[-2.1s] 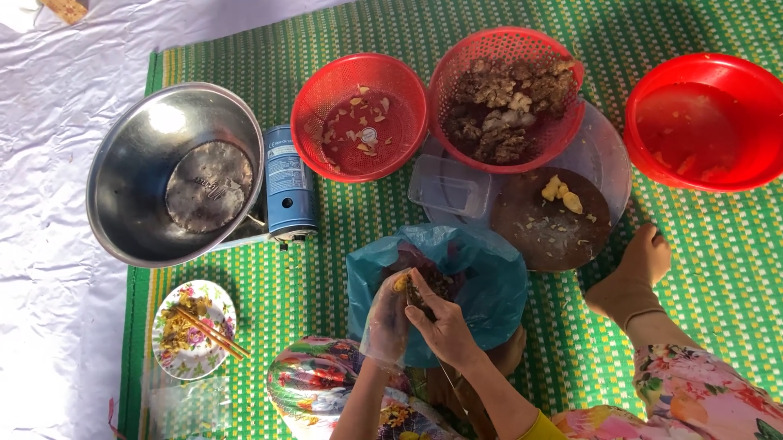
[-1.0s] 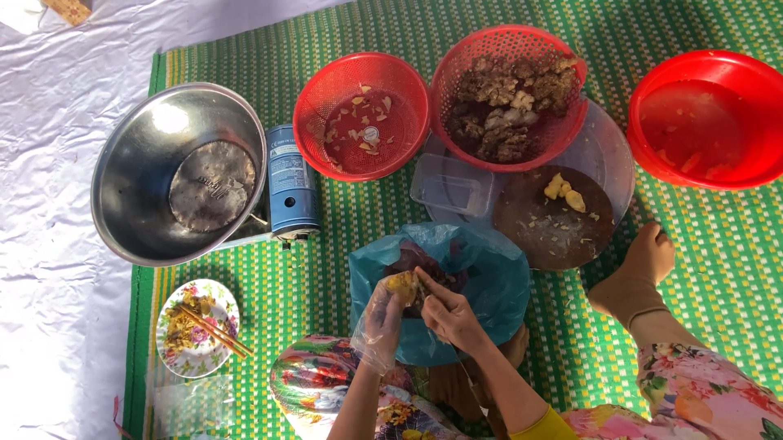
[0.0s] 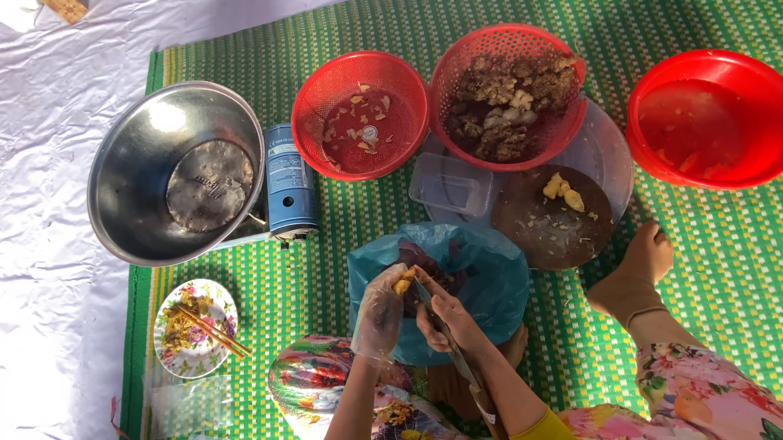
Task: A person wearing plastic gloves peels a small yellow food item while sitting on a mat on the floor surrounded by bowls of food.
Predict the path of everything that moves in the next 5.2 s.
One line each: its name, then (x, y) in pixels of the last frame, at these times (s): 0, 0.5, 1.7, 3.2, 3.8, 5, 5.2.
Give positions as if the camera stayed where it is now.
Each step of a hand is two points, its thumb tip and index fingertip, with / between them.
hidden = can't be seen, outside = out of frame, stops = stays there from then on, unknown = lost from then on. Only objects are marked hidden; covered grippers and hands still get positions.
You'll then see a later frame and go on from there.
left hand: (401, 294)/(404, 277) (398, 296)/(401, 269) (385, 271)/(395, 275) (371, 278)/(383, 280) (374, 280)/(384, 282) (384, 286)/(393, 281) (386, 285)/(394, 279)
right hand: (436, 295)/(413, 268) (434, 297)/(413, 273) (415, 317)/(406, 276) (414, 309)/(409, 272) (415, 304)/(408, 275) stops

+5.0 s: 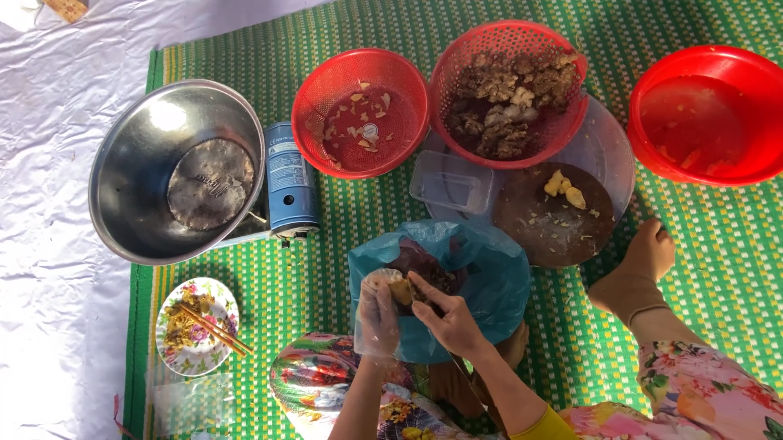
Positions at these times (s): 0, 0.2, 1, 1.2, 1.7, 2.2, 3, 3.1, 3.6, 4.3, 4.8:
left hand: (385, 285)/(394, 280) (387, 285)/(394, 278) (378, 286)/(387, 273) (380, 284)/(388, 275) (388, 286)/(395, 281) (403, 295)/(409, 294) (397, 286)/(410, 293) (397, 286)/(409, 292) (398, 286)/(413, 291) (402, 291)/(409, 292) (402, 289)/(404, 277)

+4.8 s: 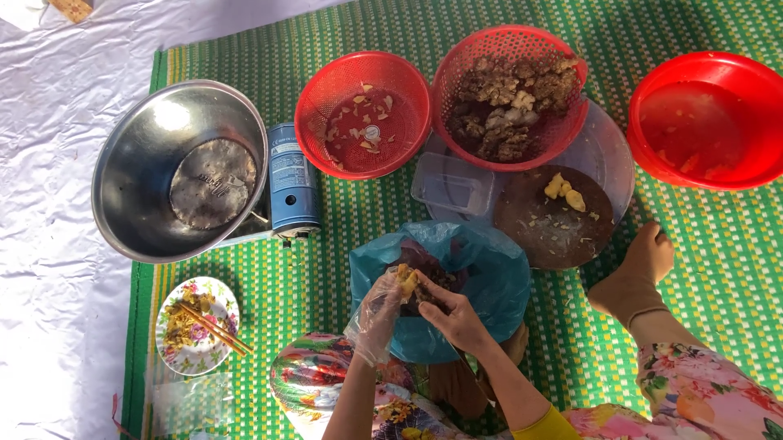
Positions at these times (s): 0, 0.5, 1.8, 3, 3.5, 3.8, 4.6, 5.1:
left hand: (403, 289)/(405, 277) (398, 286)/(414, 276) (410, 297)/(414, 287) (401, 294)/(406, 279) (393, 288)/(410, 282) (394, 290)/(409, 300) (401, 293)/(412, 300) (392, 285)/(410, 280)
right hand: (423, 302)/(417, 270) (423, 312)/(415, 271) (429, 316)/(410, 278) (411, 317)/(415, 270) (407, 321)/(409, 274) (409, 320)/(409, 277) (414, 313)/(414, 278) (421, 314)/(420, 265)

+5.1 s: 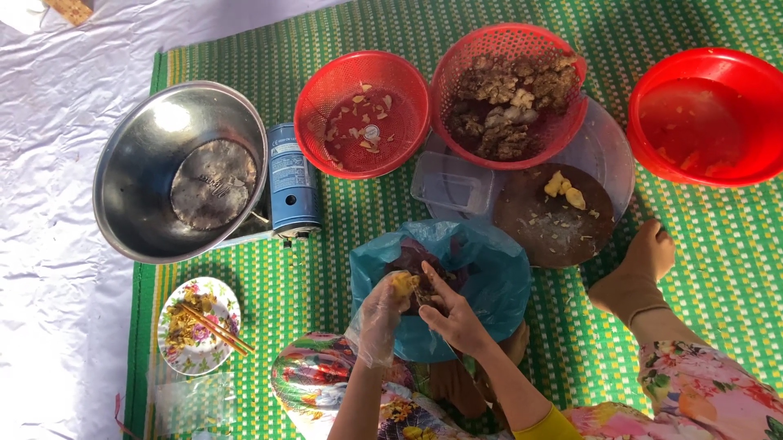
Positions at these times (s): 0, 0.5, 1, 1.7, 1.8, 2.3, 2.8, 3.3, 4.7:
yellow ginger piece: (404, 284) (408, 280) (406, 283) (404, 285) (406, 284) (407, 277) (393, 270) (400, 276) (400, 278)
large kitchen knife: (460, 358) (458, 358) (460, 358) (460, 357) (463, 357) (459, 347) (446, 346) (451, 343) (444, 347)
left hand: (392, 285)/(410, 279) (402, 295)/(409, 279) (402, 297)/(405, 276) (406, 300)/(409, 280) (408, 301)/(409, 281) (408, 293)/(407, 274) (399, 277)/(394, 262) (406, 284)/(404, 273) (383, 286)/(396, 268)
right hand: (420, 313)/(420, 265) (417, 310)/(421, 263) (423, 307)/(418, 266) (421, 304)/(418, 269) (423, 303)/(419, 268) (418, 292)/(415, 265) (398, 289)/(398, 258) (413, 290)/(407, 265) (403, 298)/(400, 264)

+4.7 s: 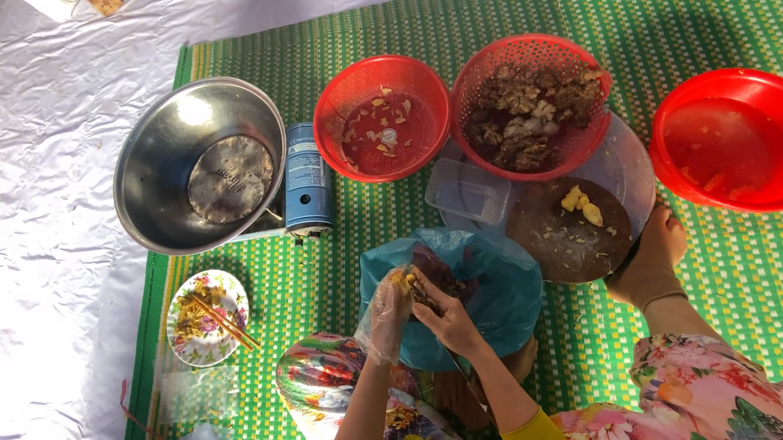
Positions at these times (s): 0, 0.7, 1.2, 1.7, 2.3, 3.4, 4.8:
left hand: (392, 289)/(405, 272) (398, 288)/(411, 284) (400, 292)/(410, 279) (409, 297)/(407, 273) (408, 304)/(410, 279) (406, 296)/(413, 288) (408, 292)/(411, 283)
right hand: (412, 303)/(410, 269) (419, 308)/(413, 277) (437, 293)/(420, 275) (432, 296)/(417, 273) (450, 288)/(445, 325) (423, 309)/(422, 270) (414, 314)/(423, 269)

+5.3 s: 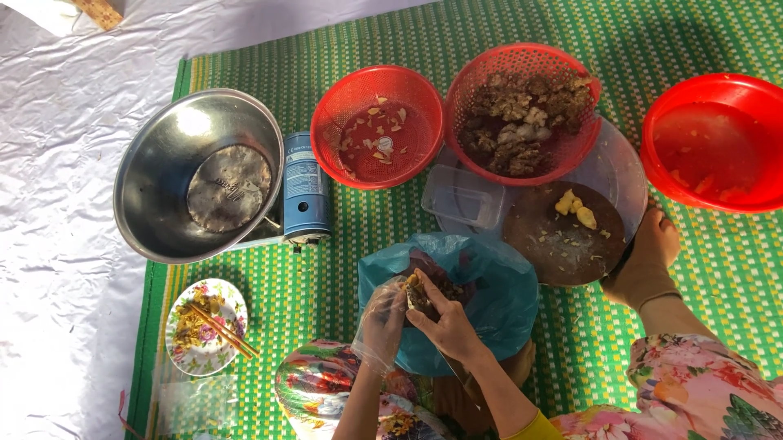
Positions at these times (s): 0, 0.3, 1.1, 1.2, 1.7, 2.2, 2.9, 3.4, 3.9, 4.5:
yellow ginger piece: (412, 285) (412, 285) (413, 285) (413, 284) (409, 286) (413, 298) (402, 288) (392, 277) stops
left hand: (403, 296)/(408, 292) (406, 297)/(409, 291) (404, 296)/(408, 288) (403, 296)/(407, 287) (398, 298)/(400, 286) (396, 295)/(409, 287) (401, 297)/(408, 287) (397, 293)/(399, 286) stops
right hand: (409, 315)/(418, 272) (413, 309)/(419, 273) (411, 316)/(418, 273) (412, 317)/(417, 273) (422, 309)/(416, 274) (431, 305)/(416, 279) (428, 304)/(414, 280) (411, 317)/(406, 286) (405, 323)/(404, 287) (412, 315)/(407, 289)

